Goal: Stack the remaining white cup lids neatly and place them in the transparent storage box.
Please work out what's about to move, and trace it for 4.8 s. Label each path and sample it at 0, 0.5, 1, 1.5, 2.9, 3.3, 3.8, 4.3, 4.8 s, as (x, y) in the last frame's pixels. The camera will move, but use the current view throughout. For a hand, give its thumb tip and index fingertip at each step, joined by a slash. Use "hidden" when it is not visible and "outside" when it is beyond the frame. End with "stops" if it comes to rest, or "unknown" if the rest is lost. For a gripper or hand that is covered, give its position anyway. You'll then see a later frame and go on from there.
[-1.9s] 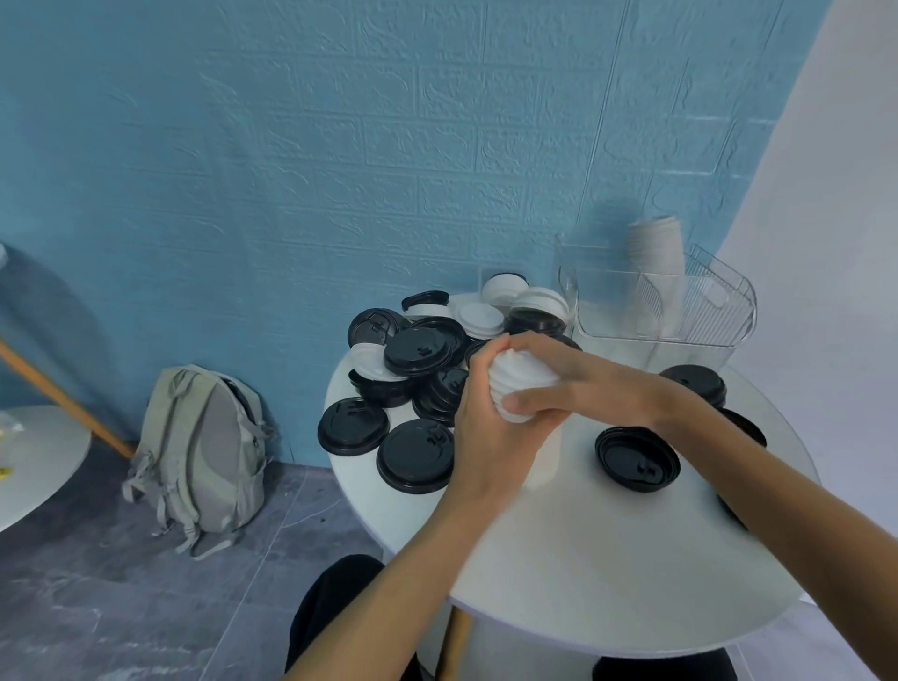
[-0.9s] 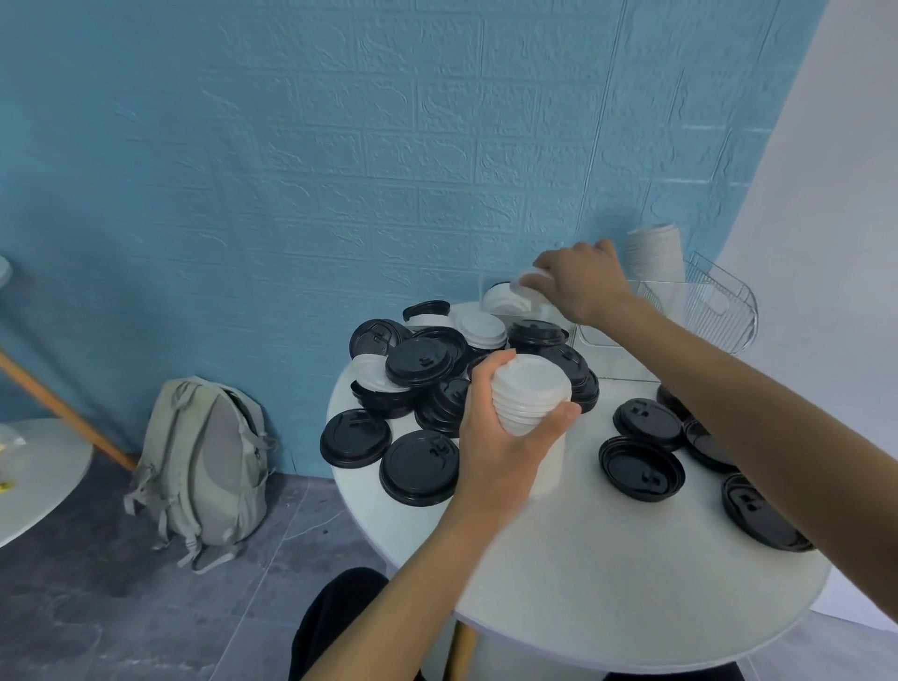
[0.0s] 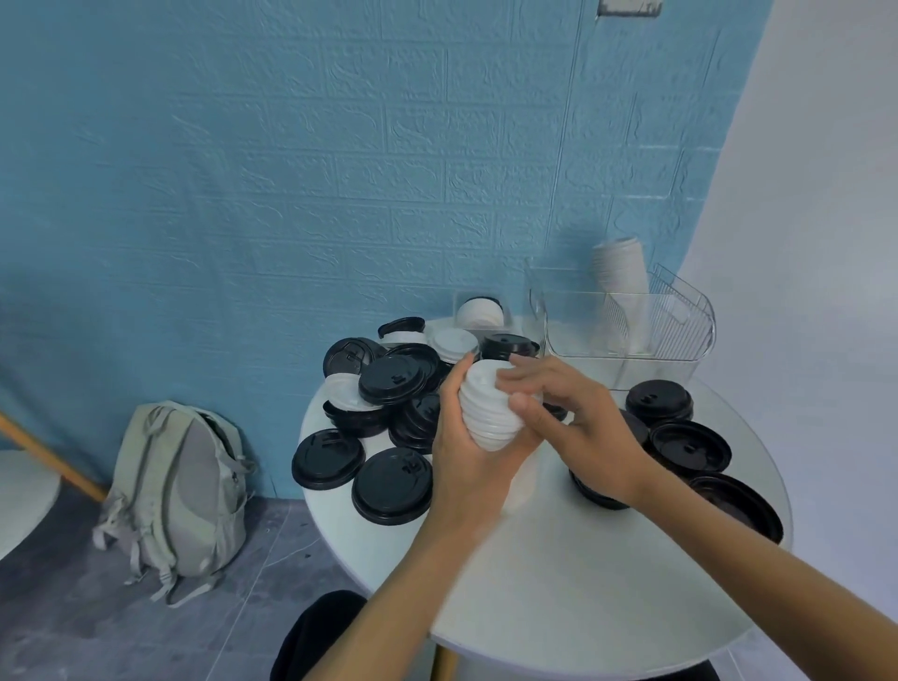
tall stack of white cup lids: (500, 428) (507, 432) (508, 438) (513, 430) (519, 436) (556, 322) (581, 229) (572, 247) (569, 252)
left hand: (553, 417)/(480, 351) (492, 372)/(483, 352) (480, 392)/(480, 367) (492, 377)/(495, 352) (504, 383)/(506, 363) (549, 263)/(547, 247) (575, 174)/(578, 170) (571, 202)/(574, 200) (565, 209)/(570, 207)
right hand: (513, 398)/(499, 393) (514, 379)/(500, 361) (512, 393)/(500, 376) (522, 380)/(511, 363) (546, 382)/(517, 379) (588, 268)/(559, 270) (609, 177)/(584, 189) (596, 200)/(574, 213) (592, 206)/(569, 219)

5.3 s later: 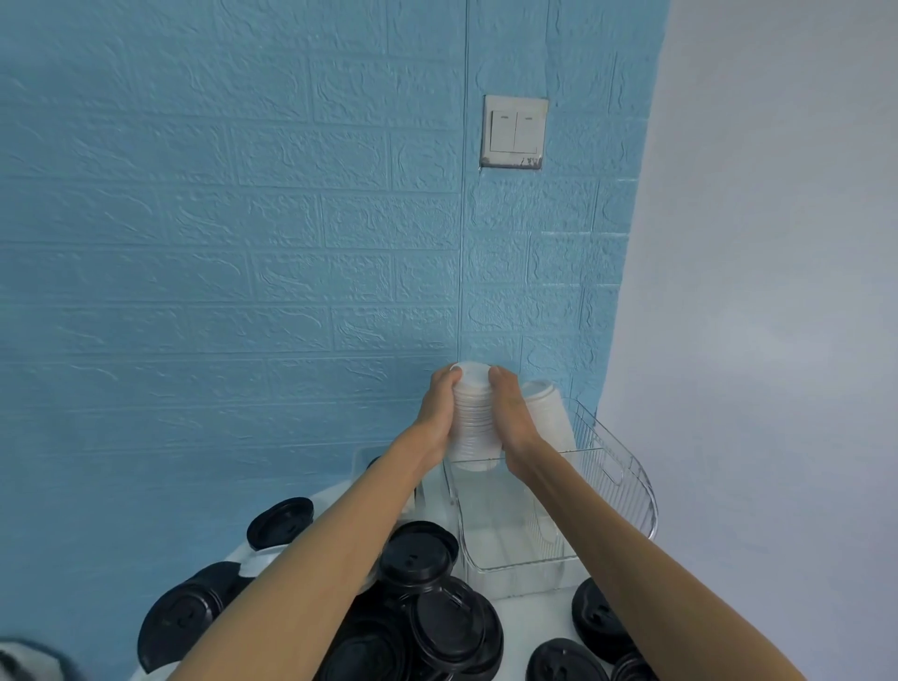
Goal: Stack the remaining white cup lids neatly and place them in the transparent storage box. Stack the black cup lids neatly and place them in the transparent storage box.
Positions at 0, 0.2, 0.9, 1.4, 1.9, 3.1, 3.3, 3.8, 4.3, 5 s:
tall stack of white cup lids: (474, 417) (474, 419) (476, 431) (478, 452) (479, 473) stops
left hand: (460, 369)/(465, 371) (453, 372)/(460, 374) (458, 377)/(458, 381) (451, 404)/(457, 395) (465, 425)/(471, 412) (426, 529)/(428, 476) (424, 676)/(426, 587) outside outside outside/(161, 648)
right hand: (494, 371)/(480, 372) (486, 372)/(469, 381) (478, 391)/(467, 402) (472, 395)/(472, 404) (467, 423)/(470, 420) (465, 579)/(463, 510) outside/(452, 641) outside outside outside

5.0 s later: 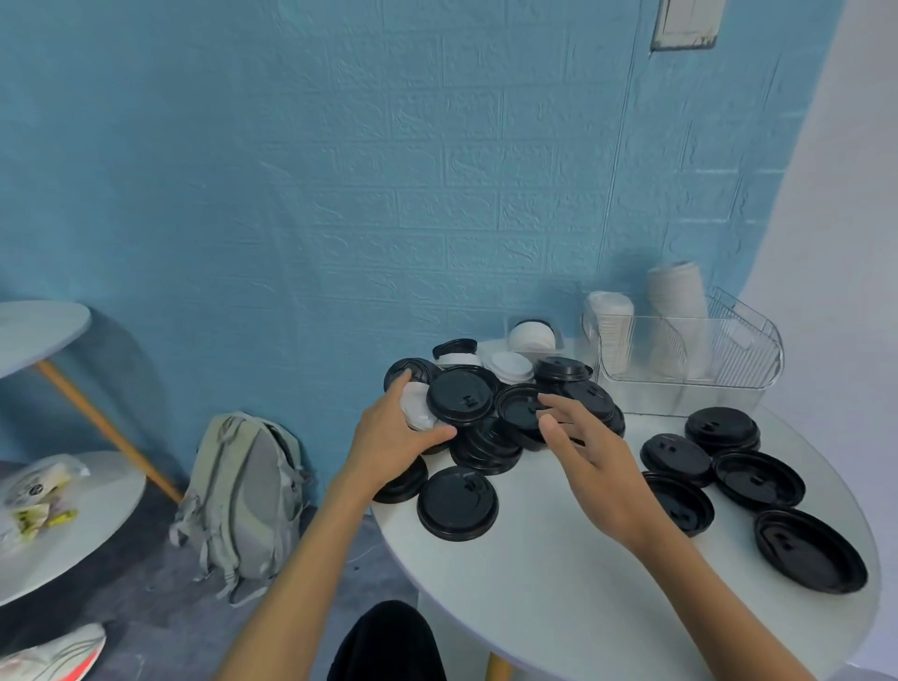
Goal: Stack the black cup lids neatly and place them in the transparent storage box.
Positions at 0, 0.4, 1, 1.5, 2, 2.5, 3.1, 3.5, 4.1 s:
white cup lid: (417, 406) (422, 391) (527, 443) (563, 477) (582, 551) (573, 540) (579, 560) (579, 564) (588, 558)
black cup lid: (522, 411) (522, 411) (522, 411) (522, 411) (522, 411) (529, 405) (593, 478) (601, 446) (601, 446)
black cup lid: (460, 396) (470, 396) (543, 404) (577, 425) stops
left hand: (456, 430)/(410, 372) (460, 423)/(417, 356) (553, 484)/(536, 384) (544, 500)/(594, 426) (557, 559)/(603, 501) (549, 422)/(541, 381) (592, 491)/(591, 443) (546, 356)/(536, 348) (532, 380)/(523, 345)
right hand: (546, 418)/(537, 395) (558, 418)/(550, 392) (564, 446)/(562, 413) (560, 496)/(574, 441) (577, 547)/(576, 512) (557, 556)/(540, 492) (544, 581)/(544, 531) (538, 587)/(536, 529) (557, 596)/(541, 509)

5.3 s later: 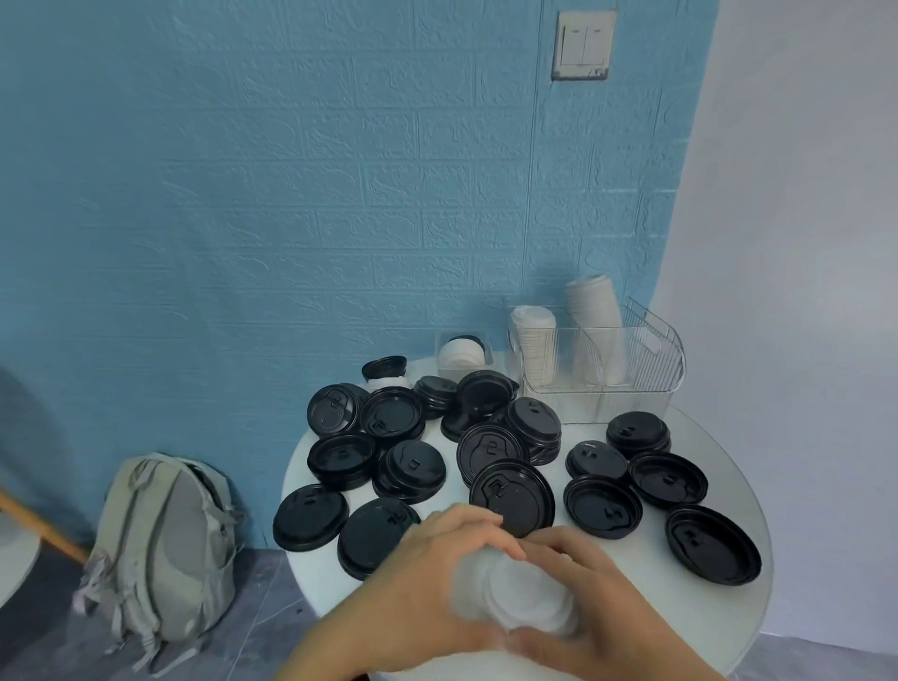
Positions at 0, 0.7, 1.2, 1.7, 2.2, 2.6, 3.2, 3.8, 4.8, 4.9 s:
few nested white cup lids: (491, 584) (535, 563) (528, 548) (514, 509) (511, 497) (508, 487) (503, 474) (524, 395) (518, 373) (523, 369)
white cup lid: (386, 382) hidden hidden (438, 352) (513, 470) (504, 476) (503, 459) (523, 379) (517, 356) (522, 353)
small stack of white cup lids: (462, 357) (462, 357) (462, 357) (462, 357) (462, 357) (462, 357) (462, 357) (462, 357) (471, 321) (474, 306)
left hand: (517, 637)/(531, 556) (409, 368)/(393, 369) (421, 380)/(400, 365) (465, 378)/(450, 341) (549, 512)/(538, 459) (539, 512)/(529, 465) (510, 490)/(525, 444) (500, 419)/(524, 358) (477, 310)/(475, 297) (468, 294)/(471, 283)
right hand: (497, 653)/(490, 541) (503, 602)/(493, 527) (495, 593)/(496, 499) (483, 573)/(494, 462) (473, 538)/(503, 432) (466, 546)/(484, 455) (473, 512)/(493, 435) (497, 423)/(517, 372) (499, 404)/(518, 345) (497, 399)/(523, 338)

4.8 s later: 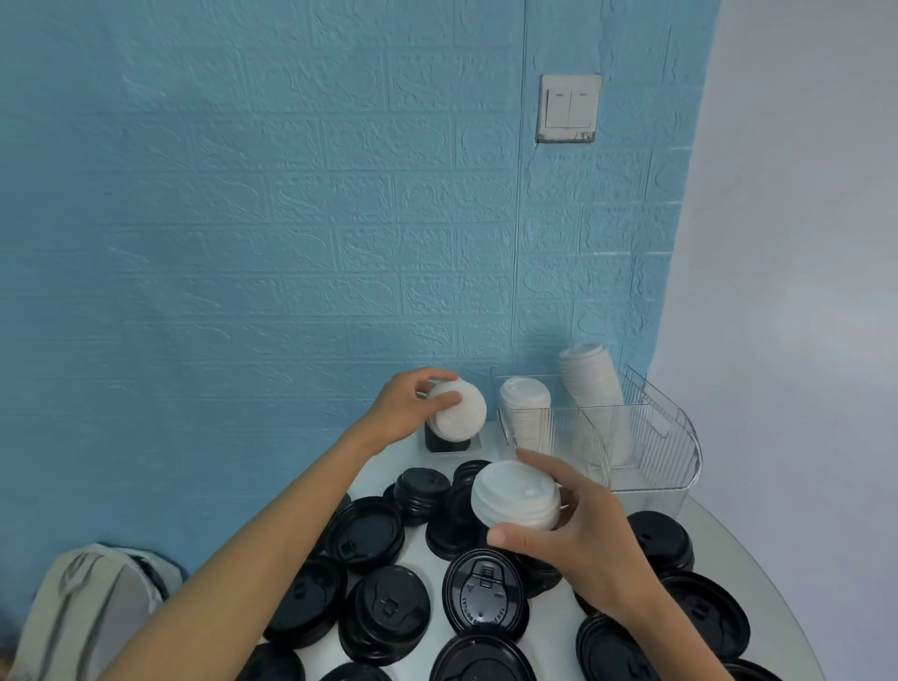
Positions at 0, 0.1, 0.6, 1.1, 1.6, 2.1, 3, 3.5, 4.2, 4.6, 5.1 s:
few nested white cup lids: (515, 500) (520, 492) (525, 481) (522, 489) (523, 482) (527, 407) hidden hidden hidden hidden hidden
small stack of white cup lids: (456, 410) (459, 396) (506, 436) (523, 447) (523, 443) (525, 380) (529, 367) stops
left hand: (463, 396)/(460, 380) (452, 381)/(455, 367) (489, 406)/(498, 417) (504, 419)/(515, 431) (517, 429)/(518, 431) (514, 359)/(511, 357) (522, 349)/(514, 352) (519, 349)/(515, 350) (518, 349)/(513, 345) (510, 346)/(501, 337) (491, 369)/(473, 354)
right hand: (494, 556)/(513, 455) (491, 542)/(518, 445) (493, 524)/(537, 405) (501, 472)/(514, 418) (534, 443)/(515, 430) (536, 370)/(521, 374) (538, 355)/(531, 367) (530, 356)/(534, 365) (532, 354)/(530, 363) (530, 348)/(543, 348) (540, 393)/(556, 374)

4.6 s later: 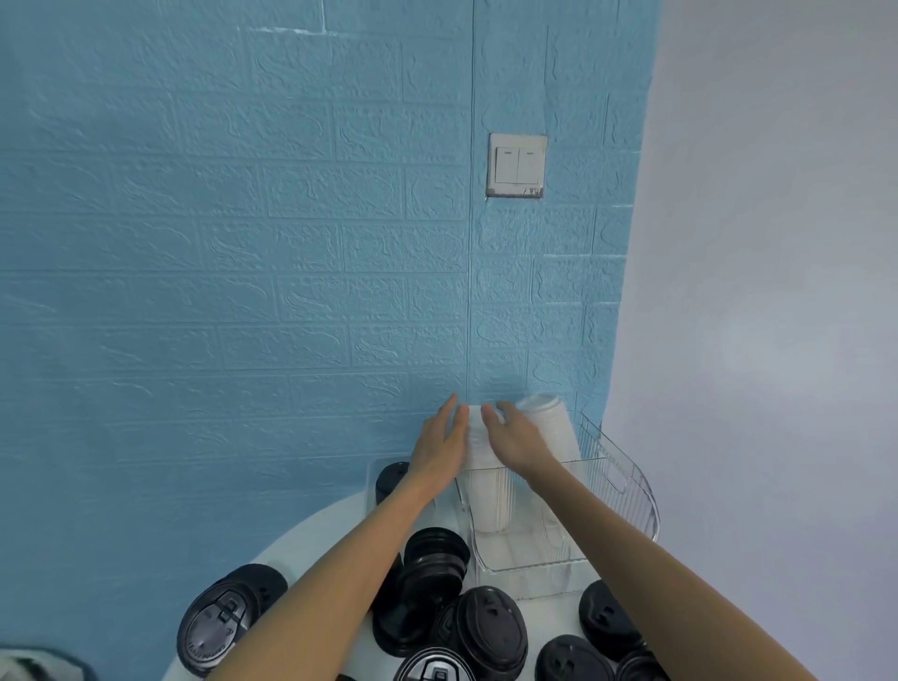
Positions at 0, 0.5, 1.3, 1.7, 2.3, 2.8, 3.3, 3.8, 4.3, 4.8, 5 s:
left hand: (464, 403)/(455, 391) (442, 440)/(424, 417) outside outside outside outside outside outside outside outside outside
right hand: (485, 405)/(499, 402) (495, 463)/(512, 437) outside outside outside outside outside outside outside outside outside

